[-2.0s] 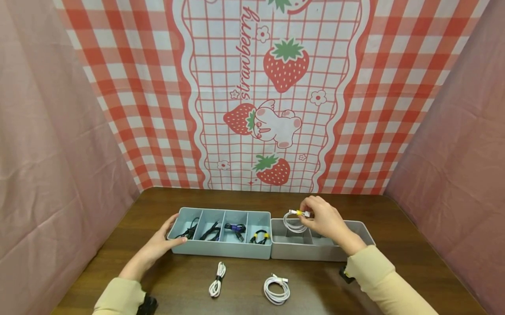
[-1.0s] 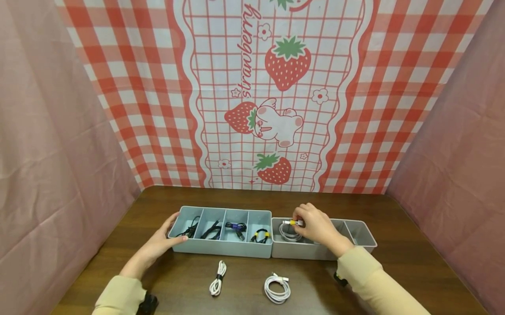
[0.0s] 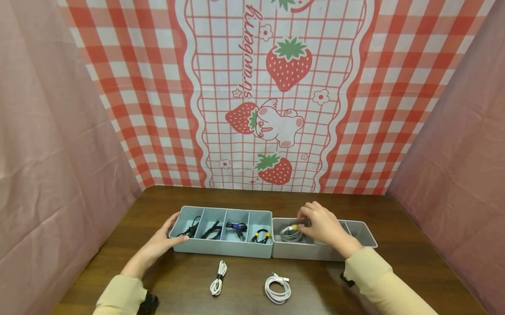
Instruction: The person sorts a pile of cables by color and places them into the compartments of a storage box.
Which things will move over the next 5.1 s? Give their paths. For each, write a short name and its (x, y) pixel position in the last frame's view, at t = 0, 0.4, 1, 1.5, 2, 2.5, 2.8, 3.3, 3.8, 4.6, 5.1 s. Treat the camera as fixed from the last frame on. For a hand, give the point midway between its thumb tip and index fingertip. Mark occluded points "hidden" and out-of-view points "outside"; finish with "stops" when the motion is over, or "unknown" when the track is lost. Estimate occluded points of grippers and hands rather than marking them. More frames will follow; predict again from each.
coiled plain white cable: (277, 289) (277, 289) (277, 289) (277, 289) (277, 289) (277, 289) (277, 289) (277, 289) (277, 288) (278, 287) (282, 280)
right hand: (303, 223) (307, 221) (309, 221) (307, 228) (302, 244) (297, 260) (294, 272) (288, 283) (285, 287) (287, 286) (292, 279)

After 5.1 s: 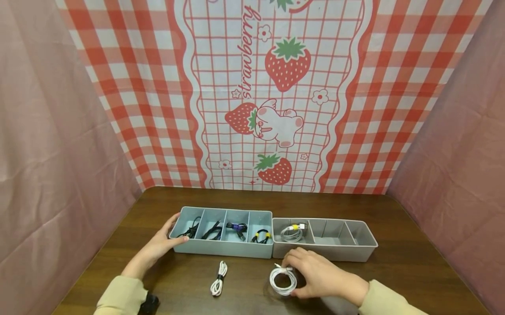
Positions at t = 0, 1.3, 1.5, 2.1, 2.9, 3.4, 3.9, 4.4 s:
coiled plain white cable: (282, 280) (299, 255) (303, 253) (311, 245) (323, 233) (329, 233) (333, 231) (337, 231)
right hand: (292, 279) (308, 255) (312, 252) (319, 243) (333, 234) (337, 232) (340, 231) (344, 232)

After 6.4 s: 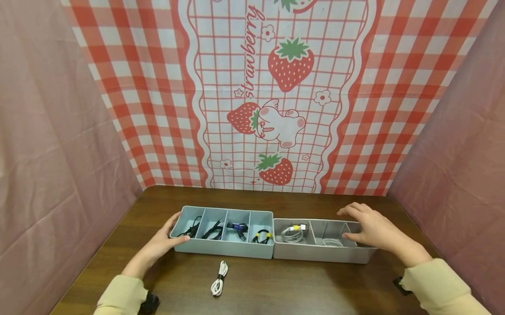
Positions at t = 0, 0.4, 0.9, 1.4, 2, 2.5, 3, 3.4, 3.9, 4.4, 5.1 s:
right hand: (343, 226) (336, 222) (326, 220) (313, 220) (290, 225) (270, 232) (252, 245) (242, 254) (232, 268) (227, 276) (231, 277)

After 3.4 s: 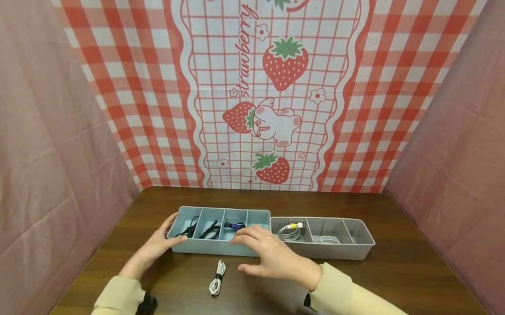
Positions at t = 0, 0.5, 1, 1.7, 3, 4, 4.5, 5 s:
bundled white cable with black tie: (218, 277) (218, 277) (218, 277) (219, 279) (236, 279) (248, 267) (257, 259) (267, 252)
right hand: (239, 253) (230, 267) (225, 275) (229, 276) (248, 274) (260, 263) (268, 254) (276, 247)

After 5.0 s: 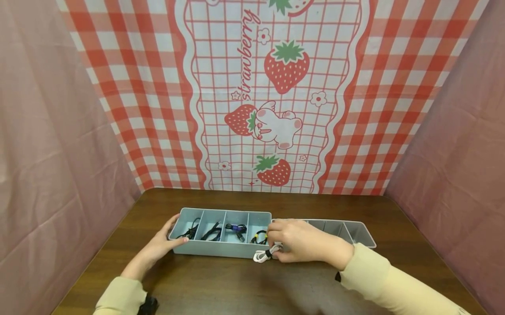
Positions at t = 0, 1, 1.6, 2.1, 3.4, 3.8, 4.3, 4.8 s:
bundled white cable with black tie: (268, 254) (289, 234) (306, 228) (322, 224) (355, 221) (362, 226) (369, 234) hidden
right hand: (277, 249) (299, 230) (317, 225) (332, 223) (365, 221) (373, 227) (378, 235) unknown

